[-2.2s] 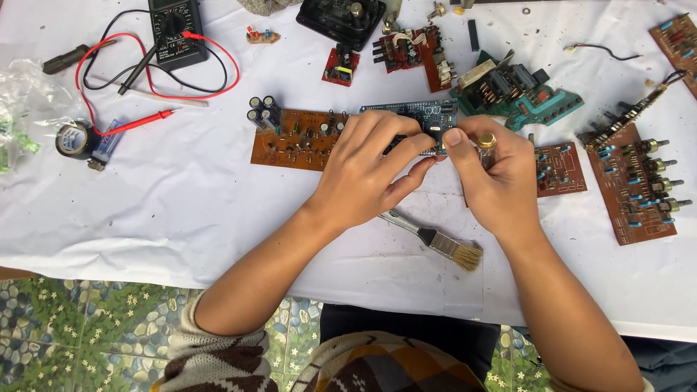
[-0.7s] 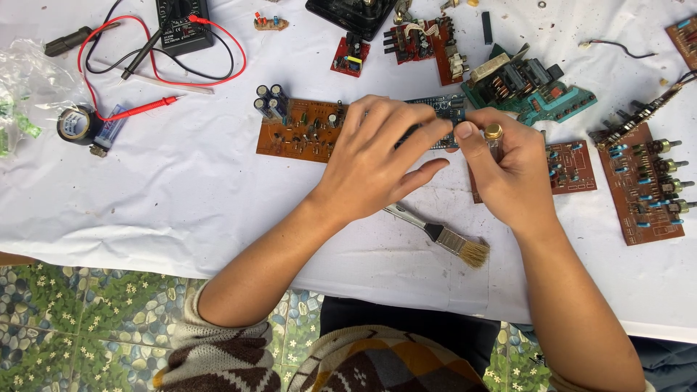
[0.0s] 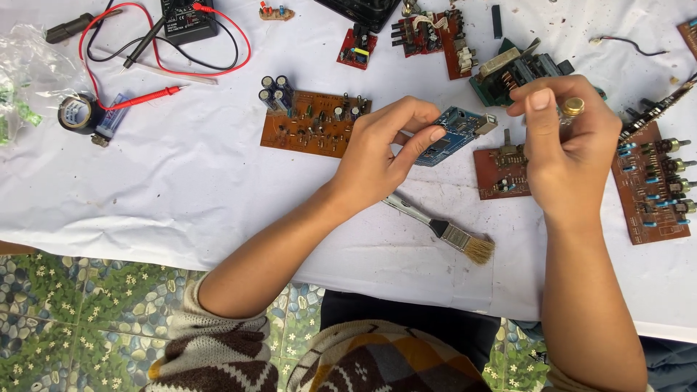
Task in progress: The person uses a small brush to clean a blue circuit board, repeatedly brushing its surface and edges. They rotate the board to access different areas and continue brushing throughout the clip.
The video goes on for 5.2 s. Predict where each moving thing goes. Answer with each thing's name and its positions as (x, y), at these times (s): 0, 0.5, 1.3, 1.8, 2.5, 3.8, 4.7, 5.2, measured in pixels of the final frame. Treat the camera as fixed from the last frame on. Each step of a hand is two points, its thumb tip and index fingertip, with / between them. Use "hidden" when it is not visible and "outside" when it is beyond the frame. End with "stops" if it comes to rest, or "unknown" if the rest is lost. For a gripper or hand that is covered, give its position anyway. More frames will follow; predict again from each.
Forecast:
blue circuit board: (449, 135) (426, 133) (432, 158) (446, 162) (452, 162) stops
clear screwdriver with brass cap: (564, 117) (566, 114) (539, 172) (512, 171) hidden hidden hidden hidden
left hand: (439, 132)/(436, 129) (422, 128)/(429, 124) (411, 157)/(416, 157) (412, 164)/(433, 152) (407, 158)/(434, 155) (406, 160)/(441, 153) (402, 158)/(441, 153) (420, 156)/(443, 151)
right hand: (536, 88)/(518, 101) (553, 86)/(528, 108) (611, 172)/(562, 148) (578, 138)/(555, 175) (523, 147)/(532, 182) (475, 166)/(503, 201) (487, 172)/(509, 203) (487, 162)/(511, 196)

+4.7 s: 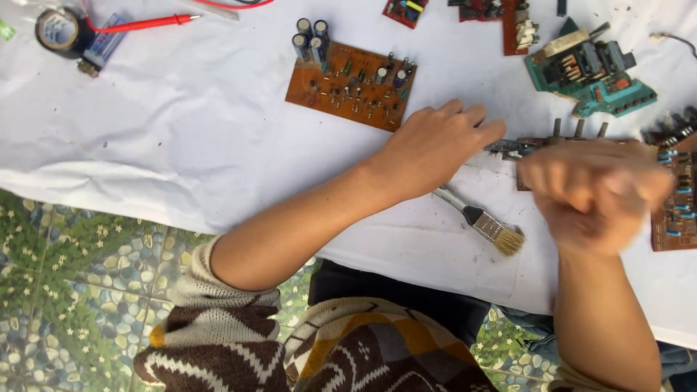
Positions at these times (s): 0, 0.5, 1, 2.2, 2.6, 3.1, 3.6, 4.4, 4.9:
left hand: (437, 136)/(482, 136) (457, 136)/(485, 133) (444, 136)/(481, 136) (450, 138)/(483, 137) (450, 137)/(483, 138) (453, 136)/(484, 137) (458, 138)/(486, 135) (466, 143)/(479, 138) (465, 140)/(476, 139)
right hand: (579, 163)/(579, 199) (581, 152)/(584, 192) (534, 146)/(554, 186) (544, 147)/(549, 190) (543, 139)/(554, 185) (550, 142)/(556, 187) (582, 152)/(571, 187) (569, 149)/(571, 191) outside/(683, 193)

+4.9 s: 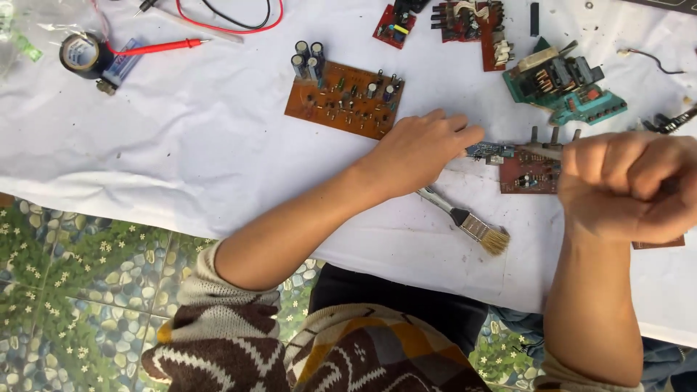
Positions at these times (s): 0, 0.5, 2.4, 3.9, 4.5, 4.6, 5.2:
blue circuit board: (477, 150) (464, 85) (471, 96) (511, 144) (514, 108) (511, 109) (475, 121)
clear screwdriver with brass cap: (550, 151) (515, 155) hidden (578, 171) (572, 172) (566, 169) (548, 175)
left hand: (450, 147)/(460, 146) (454, 97)/(438, 100) (453, 107)/(449, 112) (504, 134)/(512, 140) (501, 142)/(486, 121) (501, 137)/(486, 100) (489, 114)/(481, 79)
right hand: (677, 158)/(640, 186) (492, 154)/(493, 156) unknown

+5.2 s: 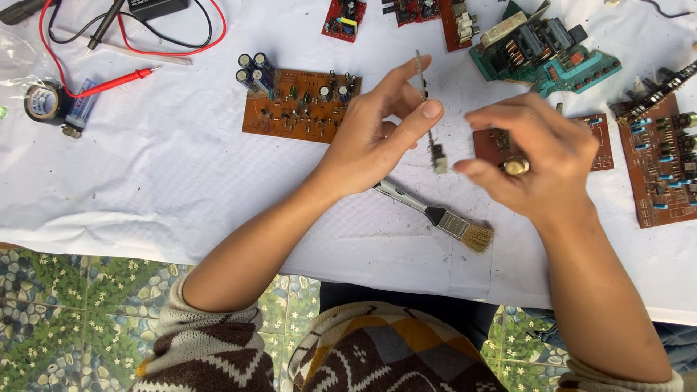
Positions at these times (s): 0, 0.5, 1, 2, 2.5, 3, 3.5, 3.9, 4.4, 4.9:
blue circuit board: (428, 114) (438, 145) (459, 118) (444, 129) (451, 124) (454, 126) (452, 120) (448, 132) (450, 125) (451, 124)
clear screwdriver with brass cap: (513, 167) (508, 158) (553, 130) (461, 124) (448, 119) (463, 121) stops
left hand: (434, 107)/(433, 64) (456, 158)/(464, 137) (428, 126)/(435, 92) (434, 142)/(418, 138) (432, 142)/(427, 137) (430, 145)/(435, 132) (431, 144)/(426, 139) stops
right hand: (454, 165)/(474, 122) (462, 141)/(450, 121) (504, 102)/(506, 104) (590, 27)/(559, 109) (552, 20)/(545, 105) (577, 31)/(546, 106) (550, 44)/(546, 111) (502, 52)/(510, 111) (580, 48)/(546, 120) (526, 71)/(521, 139)

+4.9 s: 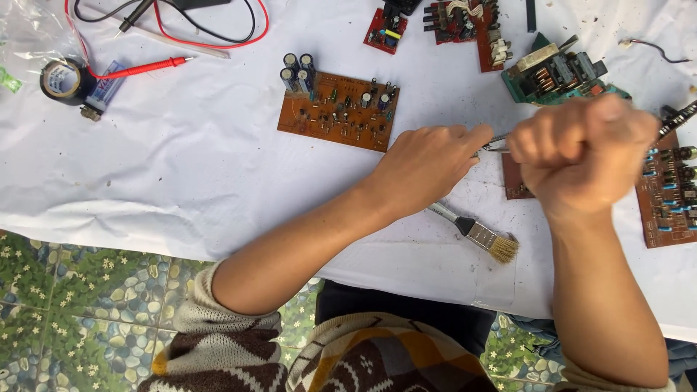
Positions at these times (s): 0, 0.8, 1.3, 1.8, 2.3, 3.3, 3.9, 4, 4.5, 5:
clear screwdriver with brass cap: (516, 142) (514, 141) (505, 142) hidden hidden (517, 142) (615, 119) (620, 120) (534, 127) (536, 135)
left hand: (464, 158)/(468, 150) (469, 160)/(465, 153) (470, 161)/(467, 152) (469, 161)/(469, 152) (470, 163)/(470, 148) (469, 162)/(464, 153) (461, 146)/(456, 141) (460, 142)/(457, 133) stops
right hand: (596, 99)/(579, 159) (653, 82)/(624, 140) (643, 86)/(605, 149) (595, 89)/(581, 149) (589, 90)/(578, 152) (646, 90)/(612, 148) outside/(664, 93) outside/(661, 112) (658, 73)/(616, 131) (653, 98)/(614, 147)

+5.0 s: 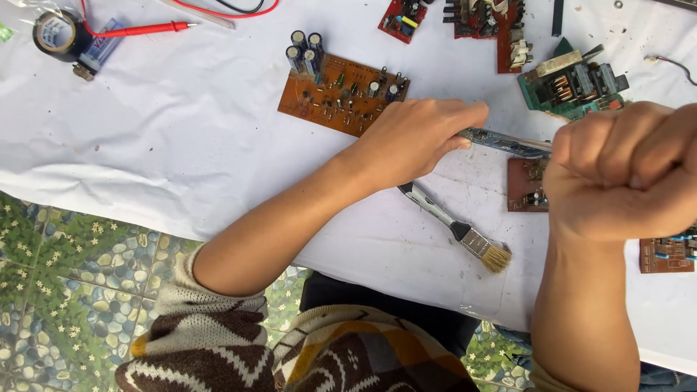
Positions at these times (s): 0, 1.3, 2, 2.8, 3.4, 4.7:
blue circuit board: (499, 142) (494, 136) (493, 136) (499, 135) (493, 136) (502, 44)
clear screwdriver with brass cap: (546, 148) hidden hidden (518, 149) hidden (492, 147)
left hand: (466, 142)/(463, 132) (471, 144)/(463, 130) (472, 142)/(464, 129) (471, 146)/(463, 131) (471, 145)/(463, 131) (462, 81)/(446, 70)
right hand: (677, 123)/(627, 170) (657, 134)/(593, 182) (641, 131)/(587, 180) (631, 156)/(577, 184) (625, 140)/(573, 184) (469, 142)/(468, 143)

